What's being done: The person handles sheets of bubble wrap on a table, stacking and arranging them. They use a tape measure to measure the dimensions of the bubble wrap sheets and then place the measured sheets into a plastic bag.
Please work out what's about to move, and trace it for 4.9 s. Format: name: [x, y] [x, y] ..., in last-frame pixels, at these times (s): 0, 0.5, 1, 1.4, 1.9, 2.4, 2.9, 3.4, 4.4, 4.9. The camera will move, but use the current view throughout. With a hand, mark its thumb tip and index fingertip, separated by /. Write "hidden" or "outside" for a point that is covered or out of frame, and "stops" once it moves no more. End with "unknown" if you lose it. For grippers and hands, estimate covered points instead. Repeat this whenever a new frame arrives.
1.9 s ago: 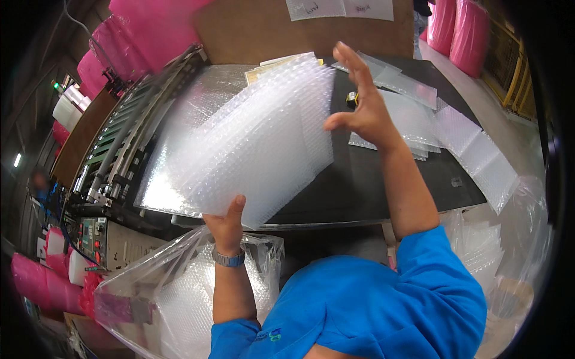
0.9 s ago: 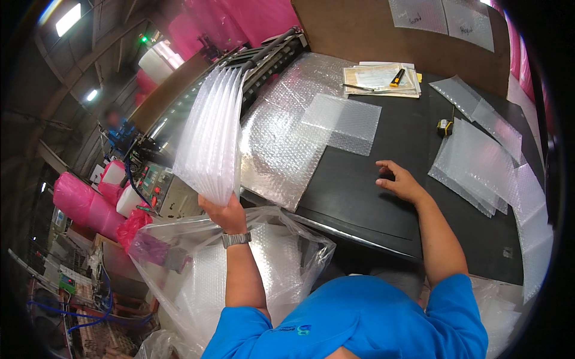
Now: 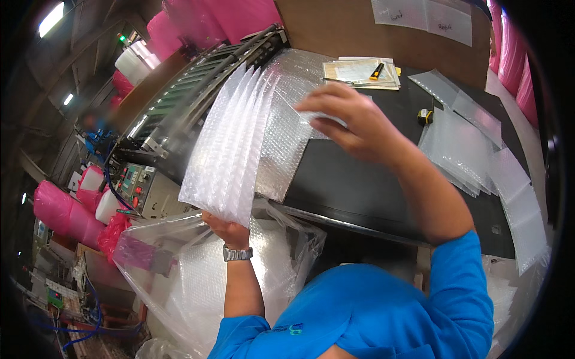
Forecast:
stack of bubble wrap sheets: [229, 145] [235, 160] [313, 154] [334, 203] [274, 173] [236, 121] [266, 120] [445, 119] [487, 309] [492, 305]
single bubble wrap sheet: hidden [268, 180] [275, 71] [168, 210] [226, 264] [226, 264] [226, 264] hidden hidden hidden
left hand: [234, 202]/[207, 200] [251, 215]/[224, 208] [288, 213]/[265, 195] [302, 217]/[298, 208] [254, 210]/[268, 201] [225, 161]/[241, 148] [261, 162]/[272, 154] [344, 191]/[340, 173] [351, 193]/[348, 177] [349, 193]/[347, 177]
right hand: [316, 125]/[304, 111] [287, 141]/[271, 138] [299, 61]/[290, 32] [214, 232]/[177, 232] [295, 233]/[284, 211] [350, 197]/[349, 176] [359, 191]/[354, 165] [513, 179]/[509, 155] [482, 348]/outside [518, 280]/[527, 289]

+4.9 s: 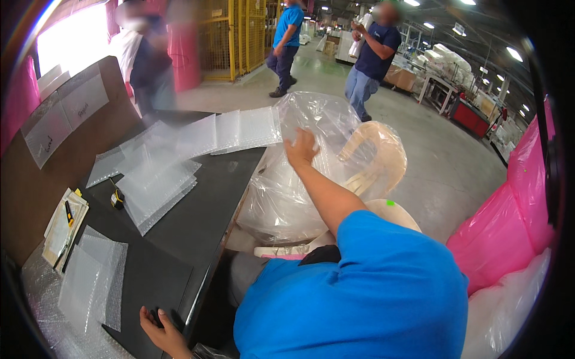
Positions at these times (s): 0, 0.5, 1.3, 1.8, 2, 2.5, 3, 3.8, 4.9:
left hand: [157, 313]/[142, 310] [157, 308]/[139, 302] [168, 259]/[161, 248] [165, 257]/[157, 246] [164, 257]/[156, 246] [163, 257]/[155, 246] [162, 257]/[153, 247] [162, 258]/[155, 249] [171, 264]/[166, 258]
right hand: [283, 142]/[295, 130] [210, 232]/[200, 220] [214, 235]/[201, 228] unknown

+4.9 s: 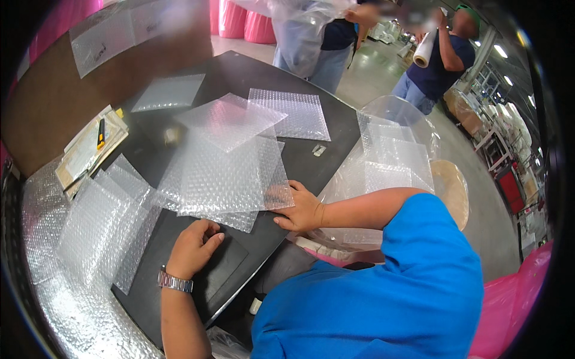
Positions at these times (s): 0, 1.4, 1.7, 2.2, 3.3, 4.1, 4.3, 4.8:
left hand: [220, 238]/[214, 228] [216, 237]/[209, 218] [214, 236]/[208, 218] [216, 238]/[209, 218] [229, 280]/[215, 266] [118, 300]/[100, 295] [77, 282]/[59, 286] [100, 288]/[69, 294]
right hand: [276, 221]/[265, 206] [272, 220]/[257, 207] [272, 221]/[257, 207] [272, 221]/[260, 203] [291, 132]/[287, 122] [149, 152]/[154, 148] [121, 163]/[132, 167] [147, 199]/[135, 162]

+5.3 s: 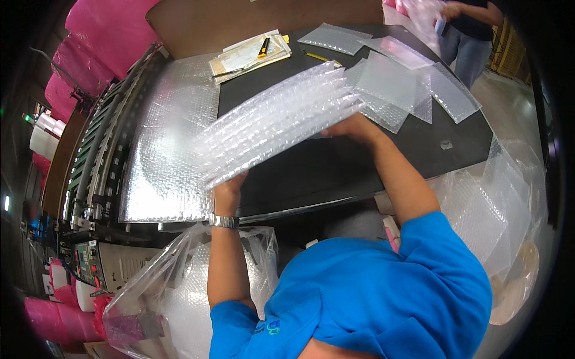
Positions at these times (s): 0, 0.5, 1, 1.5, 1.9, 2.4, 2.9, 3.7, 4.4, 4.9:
stack of bubble wrap sheets: [277, 124] [265, 127] [233, 139] [224, 137] [137, 149] [137, 170] [126, 173] [132, 183] [131, 179] [117, 300]
left hand: [243, 169]/[230, 156] [241, 178]/[205, 168] [227, 185]/[203, 169] [232, 183]/[199, 178] [173, 196]/[147, 211] [173, 209]/[150, 224] [168, 211]/[146, 223] [137, 226]/[148, 205] [137, 226]/[148, 202] [147, 333]/[144, 314]
right hand: [323, 135]/[321, 98] [320, 142]/[320, 104] [298, 116]/[288, 55] [285, 139]/[285, 109] [289, 138]/[287, 114] [290, 139]/[287, 118] [289, 141]/[286, 121] [289, 144]/[286, 120] [290, 144]/[286, 121] [295, 145]/[288, 124]

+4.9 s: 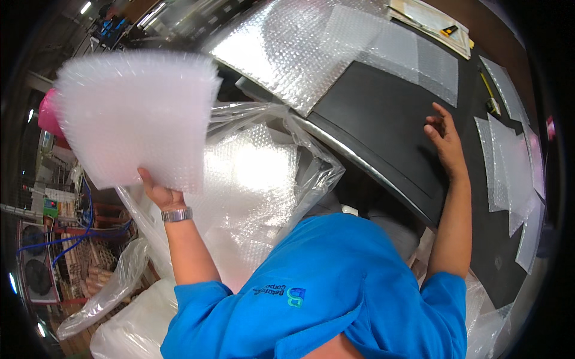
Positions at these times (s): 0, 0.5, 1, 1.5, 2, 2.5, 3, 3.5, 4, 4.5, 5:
stack of bubble wrap sheets: [139, 121] [161, 190] [197, 166] stops
thin stack of bubble wrap sheets: [409, 58] [409, 58] [409, 58] [409, 58] [408, 61] [419, 61] [427, 61] [424, 66] [414, 63] stops
left hand: [144, 169]/[156, 150] [167, 203]/[176, 207] [202, 161]/[221, 161] [328, 95]/[327, 84] [385, 73]/[383, 57] [401, 78]/[405, 67] [365, 54]/[357, 39] [357, 58]/[352, 38] [372, 50]/[353, 39] [361, 37]/[348, 24] [357, 34]/[350, 24]
right hand: [426, 128]/[433, 105] [422, 129]/[429, 106] [419, 111]/[427, 91] [443, 84]/[458, 81] [443, 86]/[452, 74] [442, 84]/[460, 79] [457, 88]/[461, 80] [457, 90]/[456, 84] [446, 85]/[446, 75] [448, 80]/[452, 79] [446, 83]/[452, 81]

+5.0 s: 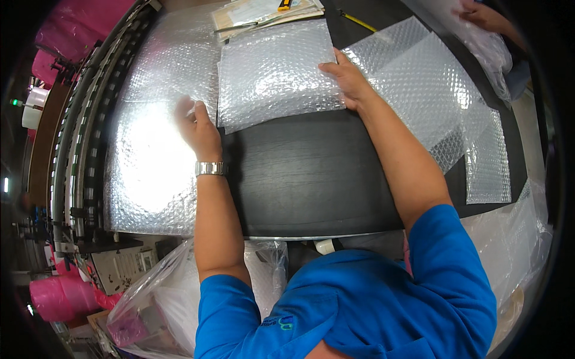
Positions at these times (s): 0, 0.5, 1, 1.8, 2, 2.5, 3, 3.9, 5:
thin stack of bubble wrap sheets: [279, 74] [279, 74] [278, 73] [282, 75] [251, 64] [147, 321] [190, 299] [226, 289] [226, 289]
large clear plastic bag: [193, 296] [193, 296] [193, 296] [193, 296] [211, 300] [221, 310] [201, 330] [216, 312] [204, 297]
left hand: [198, 103]/[187, 97] [199, 103]/[190, 96] [203, 108]/[188, 97] [299, 243]/[294, 226] [291, 277]/[272, 261] [299, 273]/[298, 265] [302, 321]/[306, 297] [221, 317]/[202, 319] [150, 320]/[140, 319]
right hand: [319, 66]/[324, 52] [318, 64]/[322, 52] [319, 66]/[325, 49] [324, 71]/[325, 49] [315, 65]/[312, 28] [187, 303]/[162, 307] [220, 268]/[197, 286] [313, 281]/[311, 267] [323, 50]/[327, 40]

